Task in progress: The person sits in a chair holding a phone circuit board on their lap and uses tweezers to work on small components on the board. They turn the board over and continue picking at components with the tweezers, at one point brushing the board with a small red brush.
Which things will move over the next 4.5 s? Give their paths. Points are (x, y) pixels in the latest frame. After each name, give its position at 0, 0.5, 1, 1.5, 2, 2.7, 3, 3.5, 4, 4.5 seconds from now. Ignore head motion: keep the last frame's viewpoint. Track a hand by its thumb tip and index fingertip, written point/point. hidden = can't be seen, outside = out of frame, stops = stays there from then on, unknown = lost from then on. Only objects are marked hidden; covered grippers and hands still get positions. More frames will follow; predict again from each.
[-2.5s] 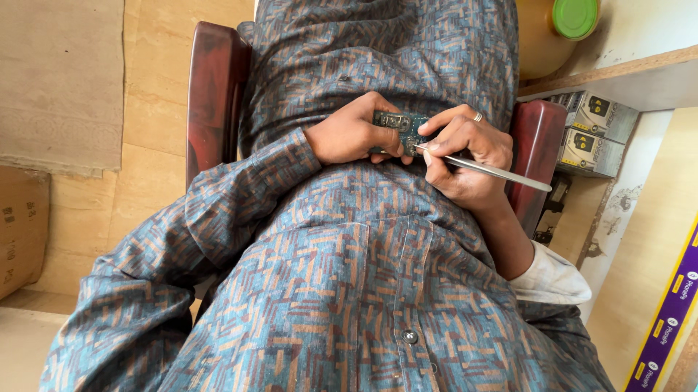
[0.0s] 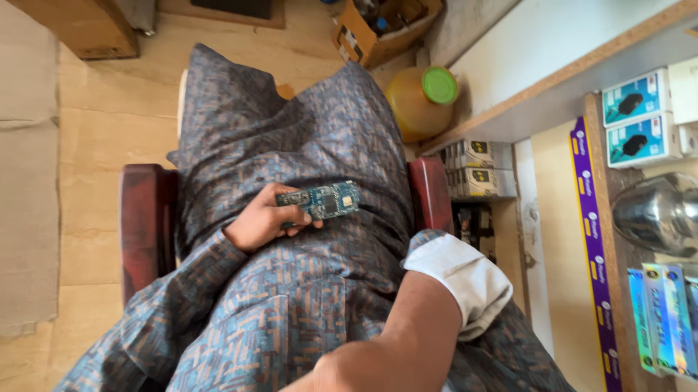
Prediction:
blue phone circuit board: (321, 201) (320, 202) (321, 199) (322, 151) (307, 141) (305, 145) (322, 168) (333, 181) stops
metal tweezers: hidden hidden hidden (382, 151) (358, 165) (369, 170) (424, 212) (402, 238) (393, 237) (454, 192)
left hand: (306, 218)/(315, 220) (306, 219)/(315, 222) (310, 216)/(317, 219) (318, 177)/(321, 179) (305, 161)/(311, 162) (310, 170)/(311, 171) (313, 193)/(316, 195) (323, 202)/(330, 204) (326, 202)/(337, 201) (320, 204)/(329, 203)

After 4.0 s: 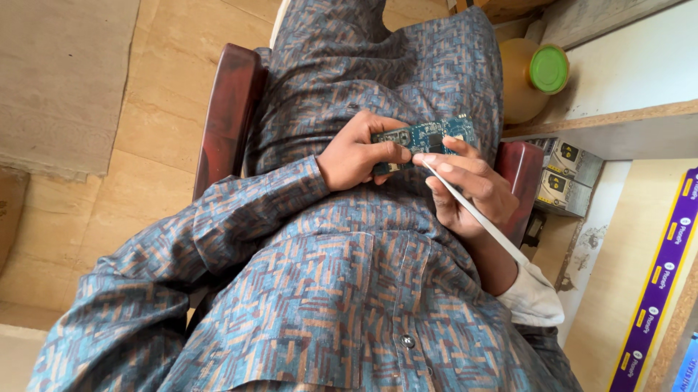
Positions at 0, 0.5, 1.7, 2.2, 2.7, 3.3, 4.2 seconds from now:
blue phone circuit board: (425, 140) (426, 139) (378, 34) (385, 78) (419, 96) (426, 92) (439, 104)
metal tweezers: (477, 215) (571, 190) (344, 125) (341, 129) (393, 79) (389, 90) (392, 104)
left hand: (408, 154)/(417, 157) (403, 154)/(410, 157) (361, 53)/(368, 62) (368, 95)/(377, 100) (392, 119)/(404, 121) (404, 134)/(405, 131) (405, 145)/(410, 148)
right hand: (433, 181)/(450, 165) (500, 171)/(551, 155) unknown

